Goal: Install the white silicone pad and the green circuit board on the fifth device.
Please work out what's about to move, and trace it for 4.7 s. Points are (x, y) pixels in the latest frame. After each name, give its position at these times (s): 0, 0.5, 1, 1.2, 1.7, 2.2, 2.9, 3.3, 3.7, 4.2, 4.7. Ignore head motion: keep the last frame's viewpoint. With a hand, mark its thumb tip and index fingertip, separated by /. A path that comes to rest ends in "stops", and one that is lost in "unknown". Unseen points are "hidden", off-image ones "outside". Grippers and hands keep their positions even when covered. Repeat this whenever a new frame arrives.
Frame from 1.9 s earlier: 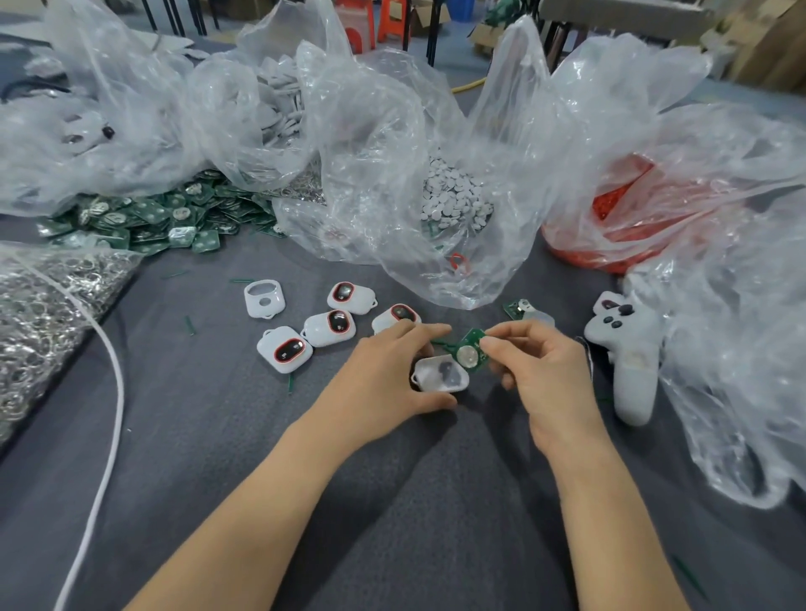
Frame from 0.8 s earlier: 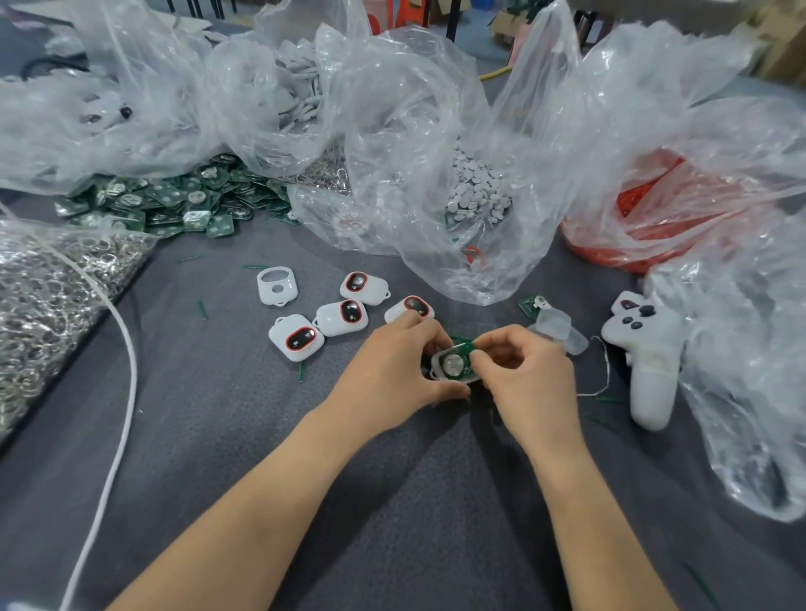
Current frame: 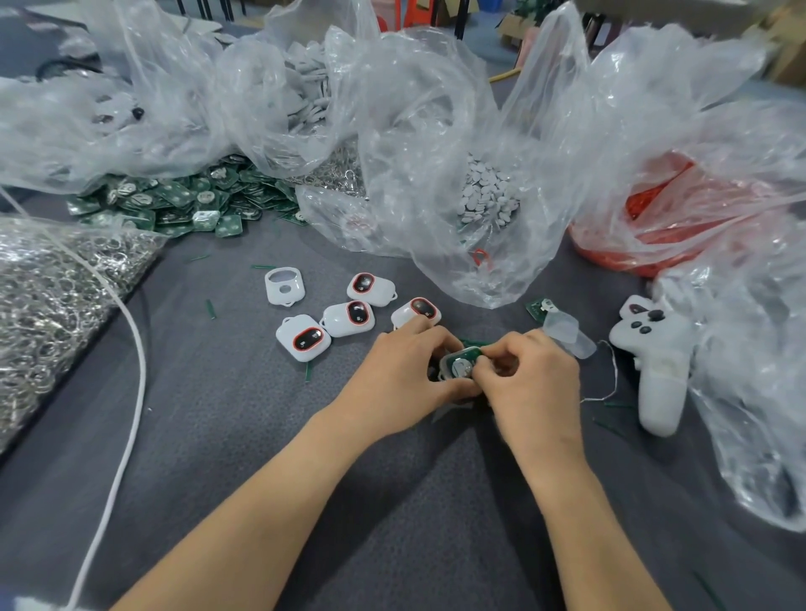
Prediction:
white device shell with red-rimmed black panel: (458, 368) (464, 371) (466, 373) (467, 371) (468, 342) (473, 342) (470, 342) (469, 339) (475, 332) (469, 339) (467, 343)
green circuit board with coin battery: (463, 363) (468, 366) (468, 369) (468, 368) (468, 344) (473, 343) (470, 340) (469, 338) (475, 332) (469, 339) (467, 341)
left hand: (482, 381)/(466, 352) (475, 372)/(466, 349) (477, 376)/(468, 351) (469, 375)/(469, 351) (458, 332)/(464, 338) (466, 341)/(473, 336) (462, 340)/(464, 340) (461, 339)/(466, 337) (462, 334)/(468, 333) (462, 337)/(464, 332) (458, 339)/(462, 342)
right hand: (482, 358)/(480, 357) (481, 352)/(484, 355) (478, 358)/(486, 356) (476, 356)/(484, 334) (480, 335)/(476, 330) (486, 334)/(481, 330) (471, 346)/(468, 341) (470, 343)/(468, 335) (476, 337)/(476, 331) (480, 336)/(472, 337) (474, 338)/(468, 340)

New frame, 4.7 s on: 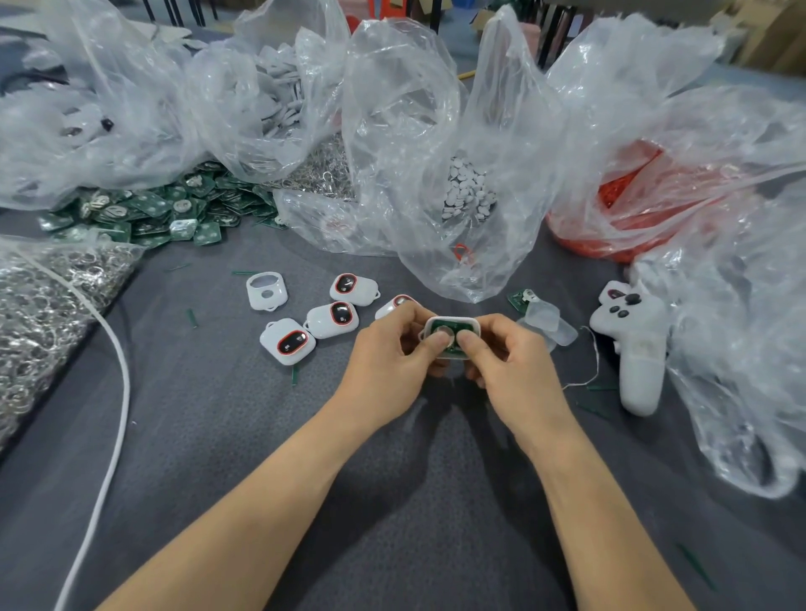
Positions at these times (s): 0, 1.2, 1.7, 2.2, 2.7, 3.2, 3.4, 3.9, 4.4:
white device shell with red-rimmed black panel: (450, 336) (457, 334) (463, 320) (466, 322) (450, 331) stops
green circuit board with coin battery: (450, 335) hidden hidden (466, 322) (450, 329) (453, 336) stops
left hand: (441, 333)/(445, 336) (445, 330)/(461, 314) (444, 319)/(468, 309) (444, 325)/(453, 314) (444, 330)/(450, 330) (446, 338)/(454, 338) (448, 341)/(451, 338) (446, 344)/(449, 343) (446, 333)/(451, 331)
right hand: (457, 332)/(451, 333) (476, 317)/(465, 307) (483, 310)/(467, 315) (467, 327)/(473, 301) (453, 332)/(456, 315) (459, 332)/(456, 322) stops

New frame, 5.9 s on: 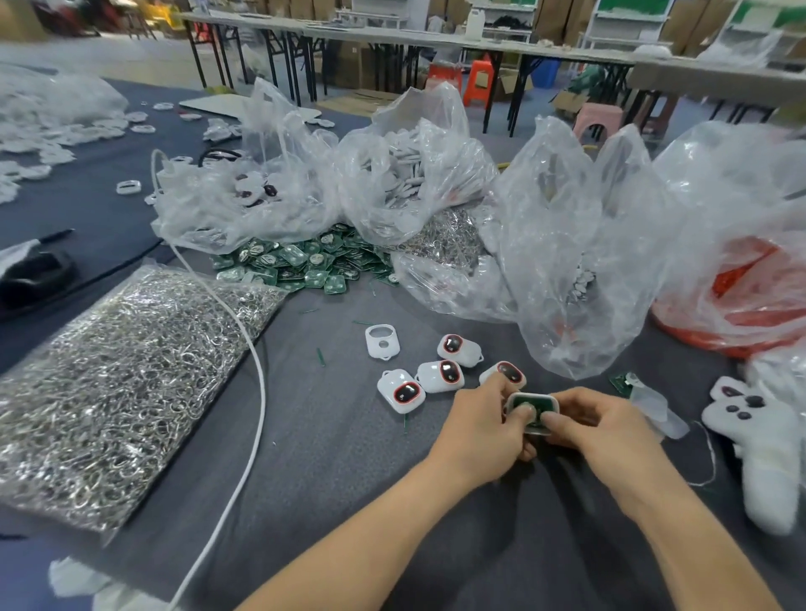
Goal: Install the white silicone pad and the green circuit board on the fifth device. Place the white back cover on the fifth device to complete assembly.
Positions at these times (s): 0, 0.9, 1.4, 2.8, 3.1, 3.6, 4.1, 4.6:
white device shell with red-rimmed black panel: (531, 413) (488, 403) (492, 393) (505, 456) (505, 456) (505, 456) (497, 456) (497, 453)
green circuit board with coin battery: (531, 412) (489, 402) (493, 393) (507, 455) (507, 455) (507, 455) (500, 458) hidden
white back cover: hidden hidden hidden (524, 398) (525, 386) (550, 393) (515, 438) (500, 446)
left hand: (522, 405)/(524, 404) (399, 217)/(408, 216) (398, 157)/(393, 163) (498, 385)/(520, 380) (514, 399)/(500, 395) (499, 441)/(507, 385) (495, 468)/(510, 392) (502, 473)/(510, 408)
right hand: (539, 420)/(533, 408) (501, 422)/(492, 400) (481, 424)/(485, 401) (560, 399)/(538, 371) (563, 393)/(539, 376) (540, 397)/(546, 372) (511, 455)/(511, 426) (500, 466)/(491, 429)

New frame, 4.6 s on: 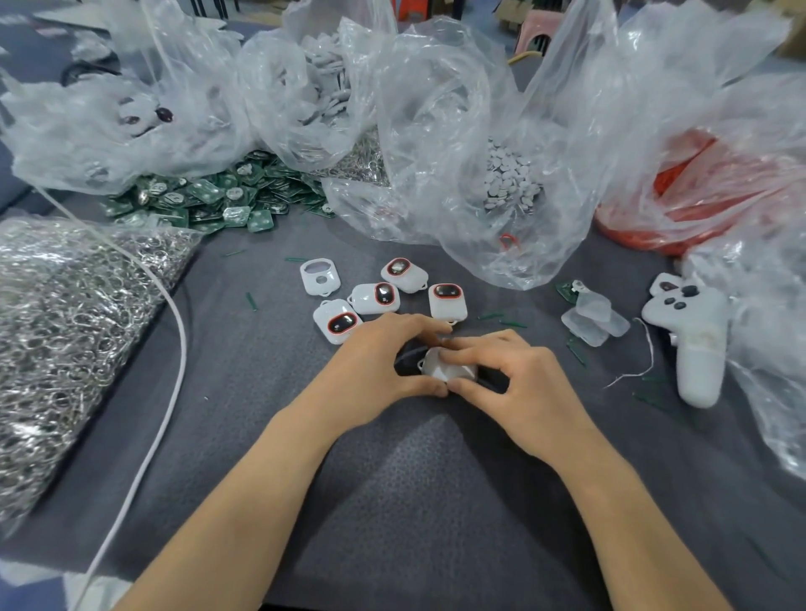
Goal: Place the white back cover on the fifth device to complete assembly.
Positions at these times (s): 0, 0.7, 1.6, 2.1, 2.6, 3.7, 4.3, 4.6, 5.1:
white device shell with red-rimmed black panel: (443, 372) (451, 382) (498, 295) (485, 294) (492, 293) (502, 289) (513, 297) (505, 296) (489, 307)
white back cover: (448, 365) (451, 376) (493, 294) (481, 299) (487, 297) hidden hidden hidden hidden
left hand: (452, 391)/(456, 327) (446, 375)/(448, 354) (478, 278)/(489, 283) (479, 280)/(485, 288) (489, 277)/(499, 279) (484, 305)/(493, 297) (499, 314)/(506, 308) (501, 288)/(493, 295) (481, 284)/(473, 304)
right hand: (450, 385)/(438, 350) (455, 391)/(443, 365) (491, 290)/(495, 277) (489, 287)/(487, 276) (499, 286)/(494, 276) (504, 290)/(499, 278) (512, 286)/(505, 291) (513, 287)/(496, 283) (498, 295)/(482, 295)

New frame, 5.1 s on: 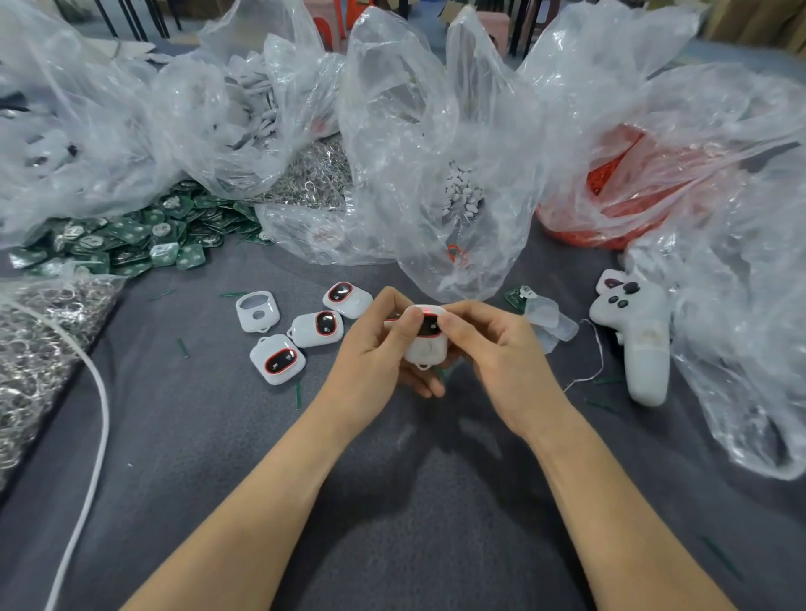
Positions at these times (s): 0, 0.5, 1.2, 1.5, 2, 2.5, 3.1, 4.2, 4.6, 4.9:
white device shell with red-rimmed black panel: (426, 335) (430, 314) (422, 336) (440, 325) (438, 341) (436, 345) (425, 349) (424, 341) stops
white back cover: hidden (430, 306) (430, 334) (440, 328) (438, 340) (436, 343) (425, 347) hidden hidden hidden
left hand: (420, 309)/(415, 329) (421, 316)/(426, 306) (400, 293)/(441, 323) (431, 313)/(432, 316) (425, 327)/(421, 337) (438, 354)/(437, 328) (427, 354)/(420, 345) (416, 347)/(426, 331) stops
right hand: (440, 316)/(424, 318) (437, 313)/(436, 299) (425, 325)/(418, 310) (437, 318)/(435, 303) (433, 328)/(426, 323) (431, 331)/(435, 331) (419, 346)/(428, 348) (434, 341)/(440, 321) (433, 335)/(431, 327) (424, 335)/(421, 327)

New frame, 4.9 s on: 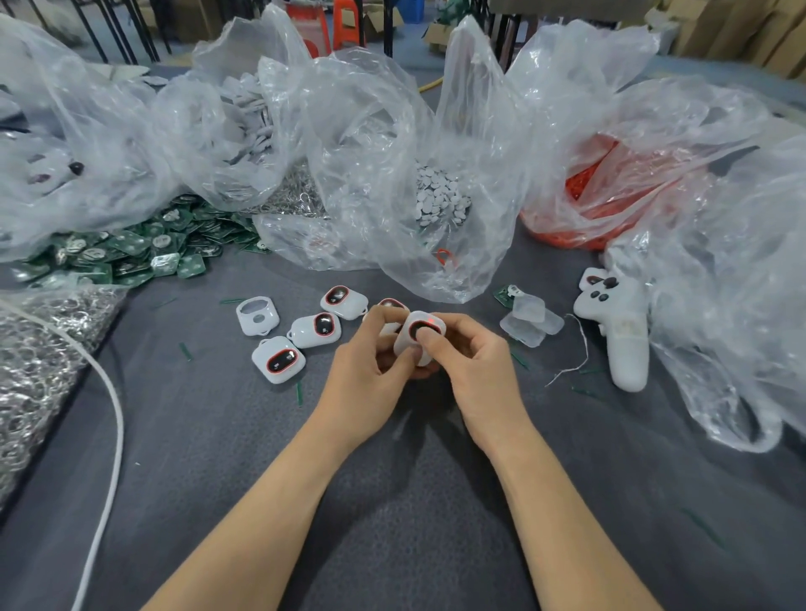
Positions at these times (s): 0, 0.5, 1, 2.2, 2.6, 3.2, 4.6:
white device shell with red-rimmed black panel: (419, 338) (418, 343) (416, 347) (391, 341) (396, 336) (400, 338) (401, 342)
left hand: (411, 348)/(415, 325) (410, 343)/(412, 339) (410, 337)/(411, 337) (404, 345)/(404, 337) (406, 348)/(408, 333) (406, 347)/(416, 336) (413, 329)/(417, 310)
right hand: (419, 331)/(415, 323) (414, 336)/(410, 326) (419, 336)/(407, 331) (392, 344)/(381, 297) (396, 335)/(385, 294) (393, 336)/(382, 305) (415, 316)/(404, 322)

